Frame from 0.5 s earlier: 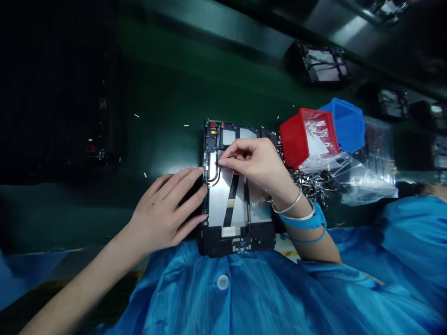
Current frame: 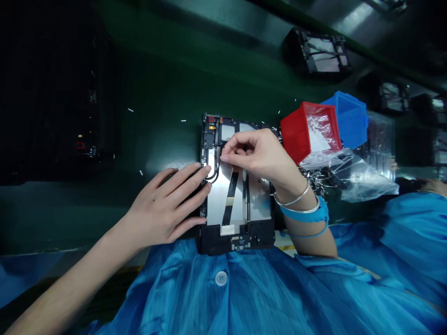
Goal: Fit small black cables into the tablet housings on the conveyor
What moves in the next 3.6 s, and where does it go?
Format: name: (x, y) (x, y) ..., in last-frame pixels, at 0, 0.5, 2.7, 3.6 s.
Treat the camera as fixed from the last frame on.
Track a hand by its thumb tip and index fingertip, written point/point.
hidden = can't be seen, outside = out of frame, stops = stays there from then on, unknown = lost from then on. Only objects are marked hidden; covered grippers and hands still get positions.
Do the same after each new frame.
small black cable: hidden hidden (317, 194) (311, 168)
left hand: (204, 215)/(209, 186) (204, 214)/(212, 190) (210, 62)/(211, 27) (316, 170)/(305, 179)
right hand: (222, 159)/(224, 162) (218, 159)/(220, 161) (321, 193)/(317, 194) (318, 171)/(312, 174)

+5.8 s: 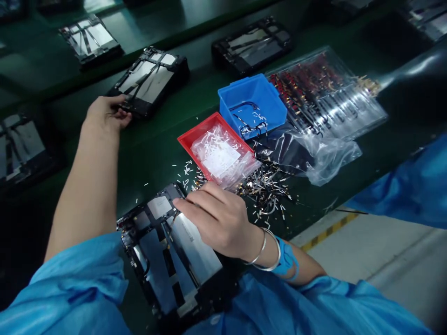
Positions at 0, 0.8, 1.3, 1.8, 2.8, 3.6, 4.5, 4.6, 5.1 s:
black tablet housing: (150, 79) (120, 92) (169, 262) (175, 257) stops
small black cable: hidden (209, 194) (186, 199) (120, 289) (129, 280) (128, 272) (122, 274) (124, 287) (122, 286)
left hand: (132, 93)/(120, 97) (95, 119)/(93, 120) outside outside/(110, 324) (137, 329)/(132, 293) (134, 332)/(139, 290) (131, 316)/(133, 277) (126, 306)/(126, 273) outside/(102, 312)
right hand: (185, 203)/(178, 204) (202, 185)/(189, 192) (177, 209)/(180, 197) (117, 295)/(117, 284) (126, 271)/(128, 272) (126, 263)/(126, 265) (121, 254)/(113, 240) (136, 251)/(134, 234) (176, 251)/(180, 230)

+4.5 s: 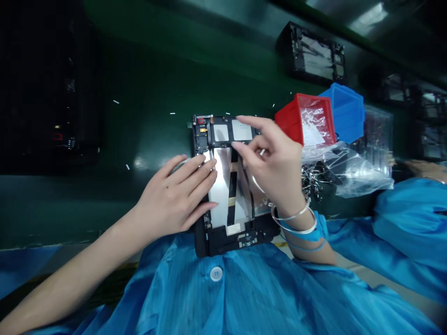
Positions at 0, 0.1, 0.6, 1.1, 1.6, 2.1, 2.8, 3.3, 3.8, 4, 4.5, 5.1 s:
black tablet housing: (233, 184) (233, 184) (233, 184) (233, 184) (233, 184) (233, 184) hidden hidden outside stops
small black cable: (213, 166) (216, 176) (219, 174) (215, 161) (213, 163) (213, 160) hidden hidden hidden hidden hidden hidden
small black cable: hidden hidden hidden hidden hidden hidden hidden (297, 185) (314, 194) (302, 195) (279, 173) (282, 166)
left hand: (217, 201)/(219, 175) (216, 191)/(220, 167) (207, 216)/(207, 181) (215, 206)/(217, 174) (214, 209)/(216, 177) (219, 205)/(220, 174) unknown
right hand: (236, 147)/(232, 130) (261, 151)/(259, 137) (275, 174)/(271, 163) (215, 143)/(215, 142) (212, 148)/(218, 148) (215, 143)/(216, 143) (282, 181)/(267, 154) (300, 185)/(297, 184) (312, 193)/(306, 194) (306, 190)/(298, 195) (284, 179)/(277, 178) (293, 166)/(283, 167)

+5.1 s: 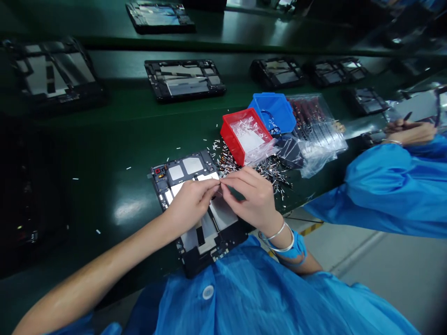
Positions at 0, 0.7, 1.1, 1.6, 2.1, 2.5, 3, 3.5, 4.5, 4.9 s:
black tablet housing: (185, 79) (185, 79) (185, 79) (185, 79) (185, 79) (185, 79) (177, 92) (167, 108) (197, 204) (197, 204)
small black cable: (221, 184) (219, 180) (214, 177) (216, 174) (221, 172) (236, 157) (235, 159) (239, 153) (159, 206) (160, 207)
left hand: (217, 187)/(226, 195) (217, 184)/(229, 177) (217, 178)/(225, 168) (212, 179)/(224, 175) (220, 177)/(220, 149) (169, 117)/(156, 106) unknown
right hand: (224, 183)/(219, 186) (224, 175)/(221, 178) (261, 142)/(253, 137) (222, 171)/(218, 175) (228, 164)/(225, 164) (229, 157)/(231, 160) (230, 159)/(221, 149) (233, 156)/(231, 142) (153, 205)/(145, 194) (157, 201)/(148, 196)

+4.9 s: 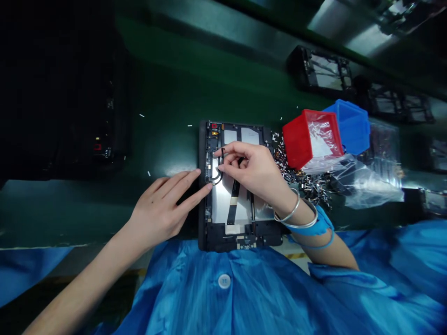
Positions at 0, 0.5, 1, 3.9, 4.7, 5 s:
small black cable: hidden hidden hidden (366, 184) (350, 167) (314, 169)
left hand: (184, 199)/(210, 185) (185, 196)/(208, 185) (208, 206)/(217, 181) (260, 65)/(270, 40) (308, 182)/(307, 191) (311, 174)/(314, 177)
right hand: (221, 167)/(214, 158) (224, 160)/(223, 163) (218, 157)/(221, 161) (359, 182)/(354, 184) (345, 168)/(350, 158) (326, 169)/(314, 170)

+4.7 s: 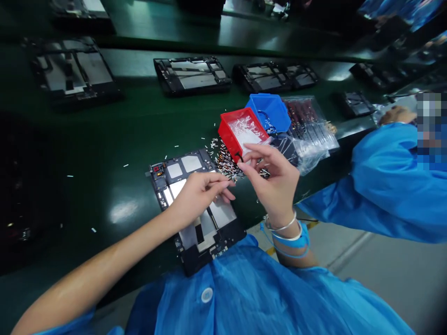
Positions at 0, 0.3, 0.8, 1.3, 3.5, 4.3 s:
black tablet housing: (193, 74) (193, 74) (193, 74) (193, 74) (184, 94) (198, 210)
small black cable: (242, 161) (226, 170) (220, 167) (212, 170) (246, 144) (164, 220)
left hand: (229, 182)/(235, 188) (225, 175)/(234, 175) (217, 170)/(223, 162) (211, 174)/(217, 152) (166, 99)/(161, 99) (150, 260)/(150, 256)
right hand: (242, 163)/(238, 154) (230, 168)/(224, 172) (226, 166)/(219, 171) (215, 171)/(209, 175) (241, 141)/(236, 133) (165, 219)/(166, 213)

